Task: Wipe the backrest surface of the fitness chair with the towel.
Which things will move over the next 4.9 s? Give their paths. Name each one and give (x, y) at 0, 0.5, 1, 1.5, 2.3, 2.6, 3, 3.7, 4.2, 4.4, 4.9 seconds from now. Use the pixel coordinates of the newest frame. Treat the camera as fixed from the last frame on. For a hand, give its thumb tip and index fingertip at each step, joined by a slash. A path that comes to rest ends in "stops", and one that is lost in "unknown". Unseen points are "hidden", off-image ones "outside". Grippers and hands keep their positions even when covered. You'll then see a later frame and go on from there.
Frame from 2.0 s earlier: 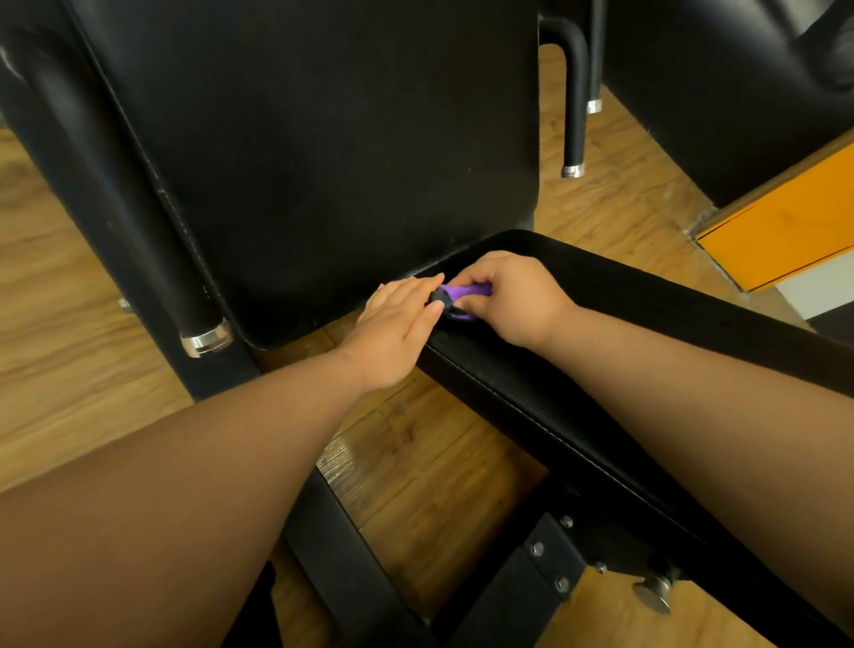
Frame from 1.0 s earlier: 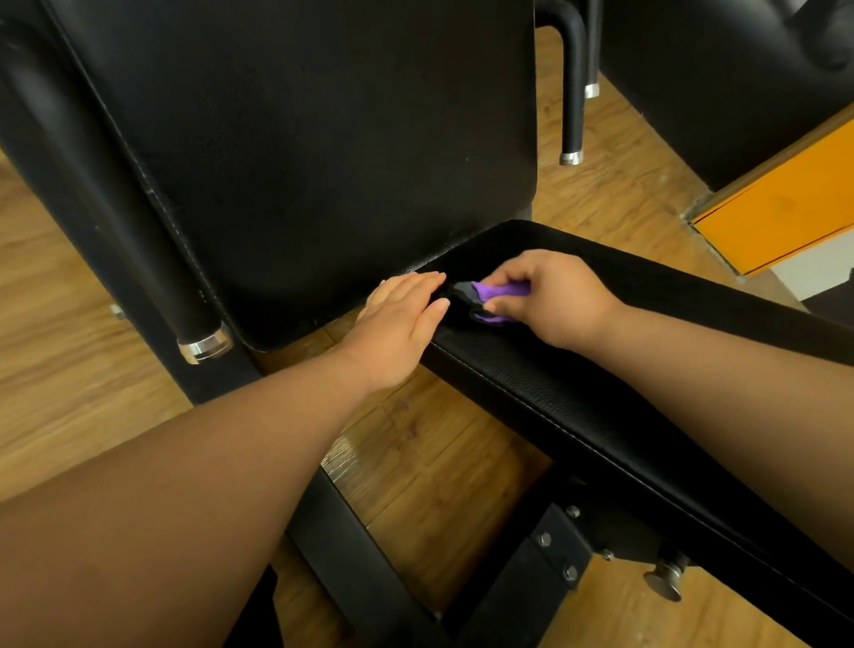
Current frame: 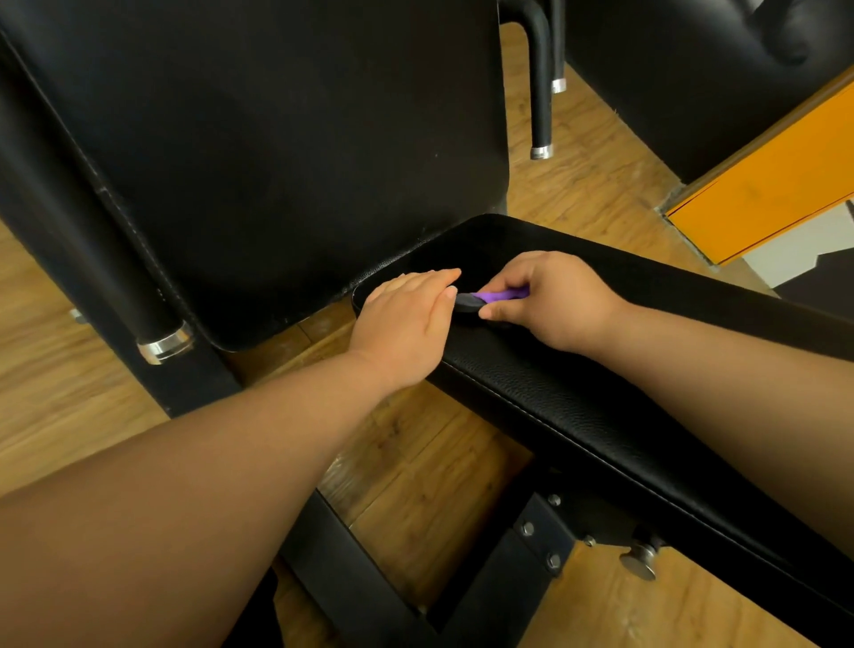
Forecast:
purple and black towel: (490, 299) (504, 310) (515, 322) (534, 326) (523, 314) (563, 333) (606, 358) (566, 329) (594, 337) (647, 374) (668, 388)
left hand: (444, 284)/(455, 264) (447, 284)/(458, 266) (455, 293)/(465, 273) (463, 304)/(473, 290) (466, 308)/(476, 288) (521, 318)/(527, 299) (513, 328)/(519, 309) (530, 332)/(532, 312) (570, 348)/(568, 327) (565, 346)/(568, 328) (574, 346)/(563, 332)
right hand: (478, 311)/(469, 298) (493, 325)/(482, 305) (508, 332)/(499, 322) (528, 339)/(518, 332) (521, 328)/(510, 315) (553, 347)/(543, 336) (597, 374)/(590, 368) (555, 345)/(551, 336) (577, 356)/(572, 346) (634, 389)/(626, 380) (655, 405)/(646, 396)

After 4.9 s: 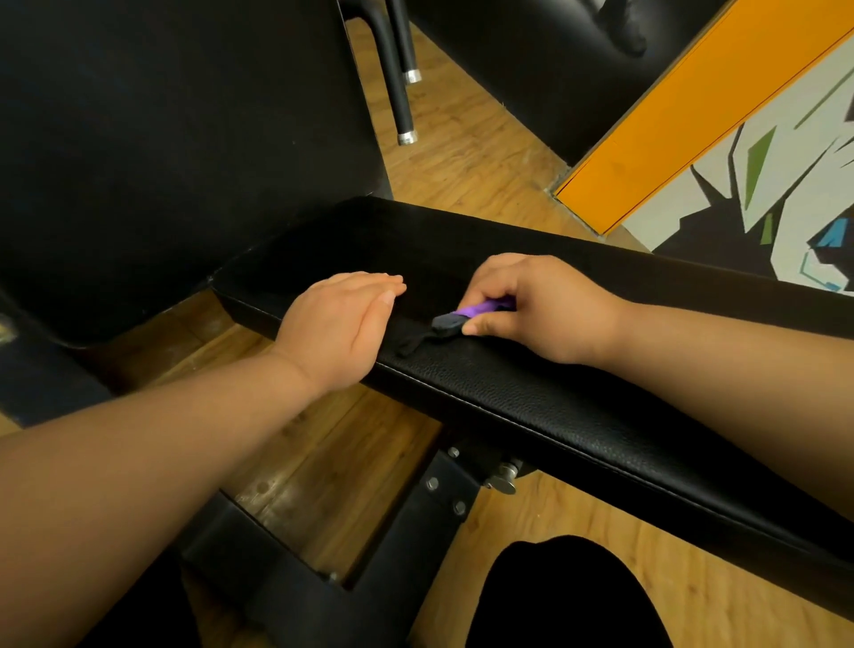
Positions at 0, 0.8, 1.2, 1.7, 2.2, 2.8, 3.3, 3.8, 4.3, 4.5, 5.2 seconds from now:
purple and black towel: (468, 314) (473, 308) (497, 325) (520, 333) (541, 345) (555, 342) (568, 352) (599, 362) (640, 372) (692, 394) (765, 418)
left hand: (386, 288)/(398, 284) (435, 306)/(448, 289) (438, 306)/(450, 294) (441, 309)/(450, 295) (443, 310)/(453, 293) (505, 319)/(518, 296) (505, 331)/(508, 306) (514, 339)/(516, 306) (589, 341)/(598, 316) (585, 343)/(591, 327) (594, 357)/(591, 328)
right hand: (461, 330)/(453, 323) (461, 322)/(455, 315) (485, 339)/(477, 329) (511, 348)/(500, 337) (528, 360)/(522, 352) (544, 359)/(534, 347) (556, 367)/(548, 356) (587, 379)/(581, 368) (623, 387)/(616, 376) (678, 411)/(668, 397) (743, 437)/(739, 421)

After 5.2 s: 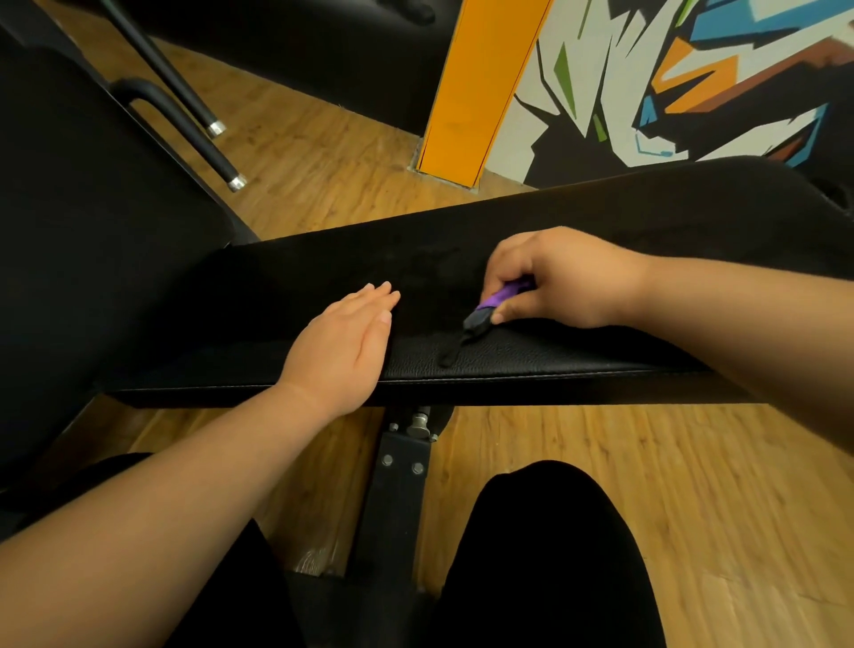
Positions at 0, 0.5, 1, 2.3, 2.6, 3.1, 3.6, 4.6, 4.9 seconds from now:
purple and black towel: (495, 303) (513, 303) (531, 296) (659, 268) (718, 268) (824, 272) (841, 267) (769, 296) (772, 284)
left hand: (382, 312)/(395, 288) (394, 309)/(401, 283) (438, 304)/(448, 276) (553, 277)/(565, 258) (563, 285)/(567, 258) (684, 285)/(686, 242) (678, 286)/(684, 247) (656, 280)/(676, 249) (656, 281)/(676, 250)
right hand: (489, 322)/(481, 312) (509, 319)/(500, 310) (523, 311)/(517, 302) (639, 274)/(653, 265) (719, 267)/(718, 260) (820, 278)/(823, 266) (834, 273)/(838, 265) (809, 309)/(761, 276) (810, 293)/(762, 258)

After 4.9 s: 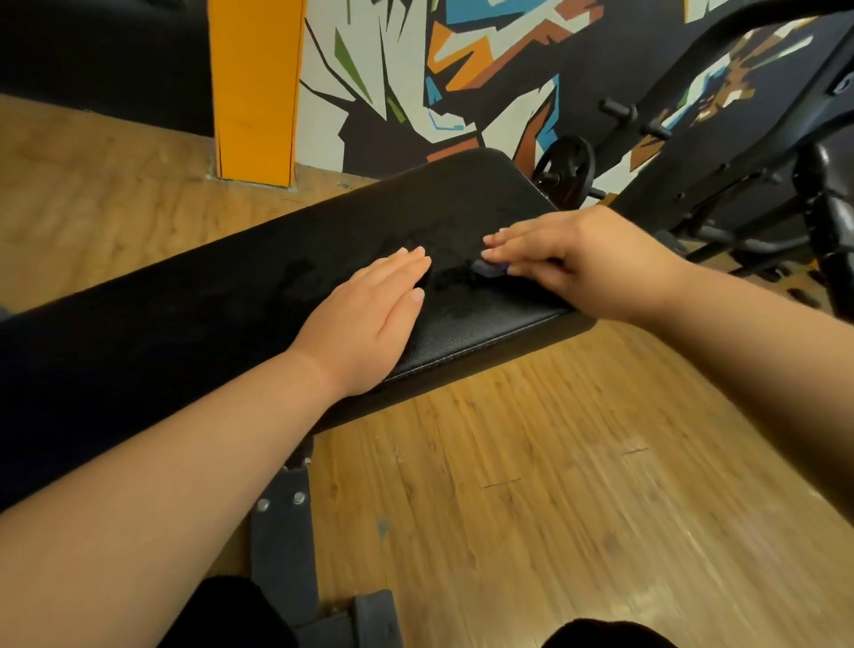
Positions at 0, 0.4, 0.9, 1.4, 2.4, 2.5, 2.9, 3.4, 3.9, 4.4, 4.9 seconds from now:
purple and black towel: (491, 269) (455, 249) (449, 329) (443, 308) (357, 276) (349, 285) (349, 293) (358, 251) (350, 237) (378, 249) (405, 246)
left hand: (412, 285)/(427, 250) (453, 270)/(446, 219) (400, 269)/(422, 291) (418, 292)/(418, 288) (330, 242)/(332, 242) (313, 236)/(295, 226) (325, 291)/(324, 250) (333, 249)/(319, 233) (322, 241)/(343, 207) (341, 229)/(335, 194) (359, 232)/(363, 199)
right hand: (514, 270)/(480, 249) (457, 222)/(450, 228) (431, 300)/(426, 298) (434, 289)/(431, 266) (376, 208)/(371, 164) (374, 212)/(361, 171) (352, 282)/(329, 259) (360, 244)/(353, 200) (360, 221)/(331, 202) (387, 222)/(368, 208) (420, 201)/(368, 217)

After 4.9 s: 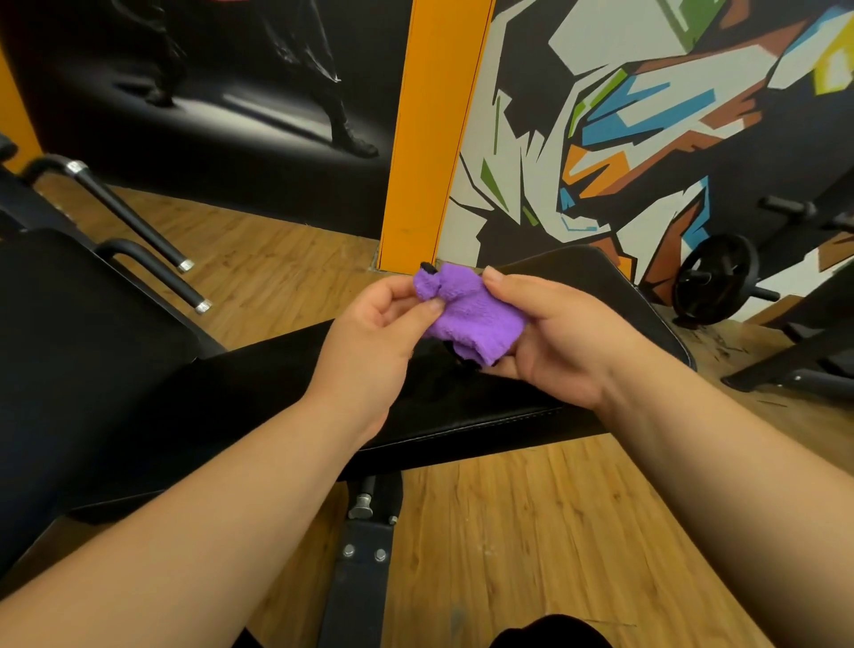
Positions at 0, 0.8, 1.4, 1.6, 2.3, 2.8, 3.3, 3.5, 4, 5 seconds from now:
purple and black towel: (471, 314) (472, 344) (532, 344) (547, 359) (567, 351) (569, 352) (579, 361) (579, 344) (581, 340) (577, 347)
left hand: (436, 301)/(442, 279) (456, 334)/(457, 307) (480, 348)/(489, 321) (508, 366)/(512, 337) (505, 371)/(513, 333) (504, 371)/(512, 333) (533, 394)/(514, 333) stops
right hand: (479, 280)/(450, 293) (460, 312)/(450, 327) (530, 343)/(496, 311) (545, 365)/(520, 349) (560, 347)/(553, 341) (567, 351)/(558, 342) (579, 363)/(570, 351) (574, 345)/(570, 332) (578, 344)/(570, 331) (569, 350)/(571, 338)

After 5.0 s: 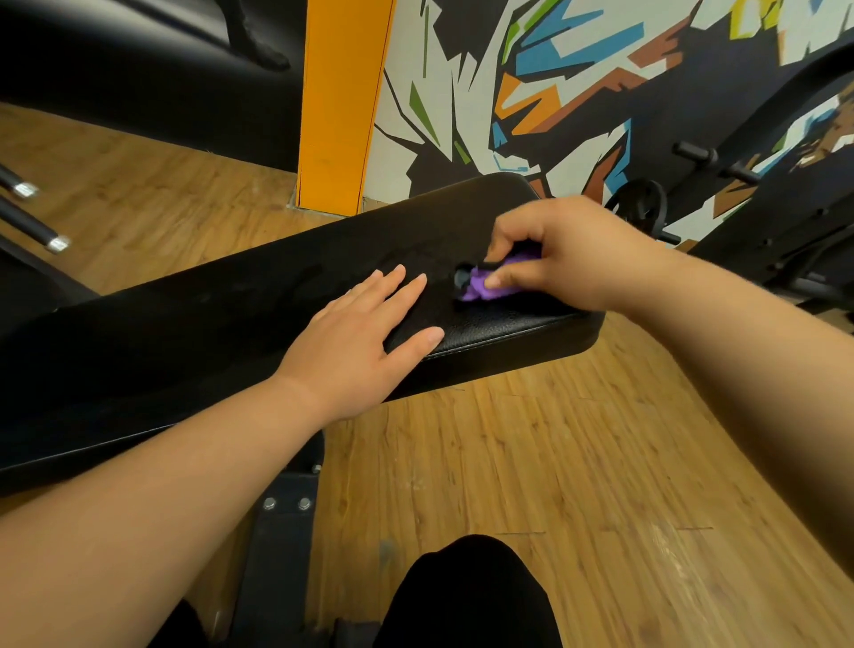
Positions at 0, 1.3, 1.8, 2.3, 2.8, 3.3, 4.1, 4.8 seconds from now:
purple and black towel: (490, 278) (476, 278) (443, 289) (420, 312) (399, 329) (371, 307) (360, 323) (351, 335)
left hand: (436, 327)/(426, 266) (403, 319)/(415, 271) (379, 326)/(383, 281) (368, 327)/(381, 283) (340, 336)/(351, 289) (324, 336)/(330, 296) (312, 358)/(317, 312) (307, 354)/(320, 312)
right hand: (481, 282)/(484, 269) (472, 282)/(479, 266) (438, 291)/(442, 276) (416, 324)/(413, 306) (395, 339)/(379, 328) (367, 316)/(362, 308) (349, 325)/(322, 313) (352, 340)/(329, 331)

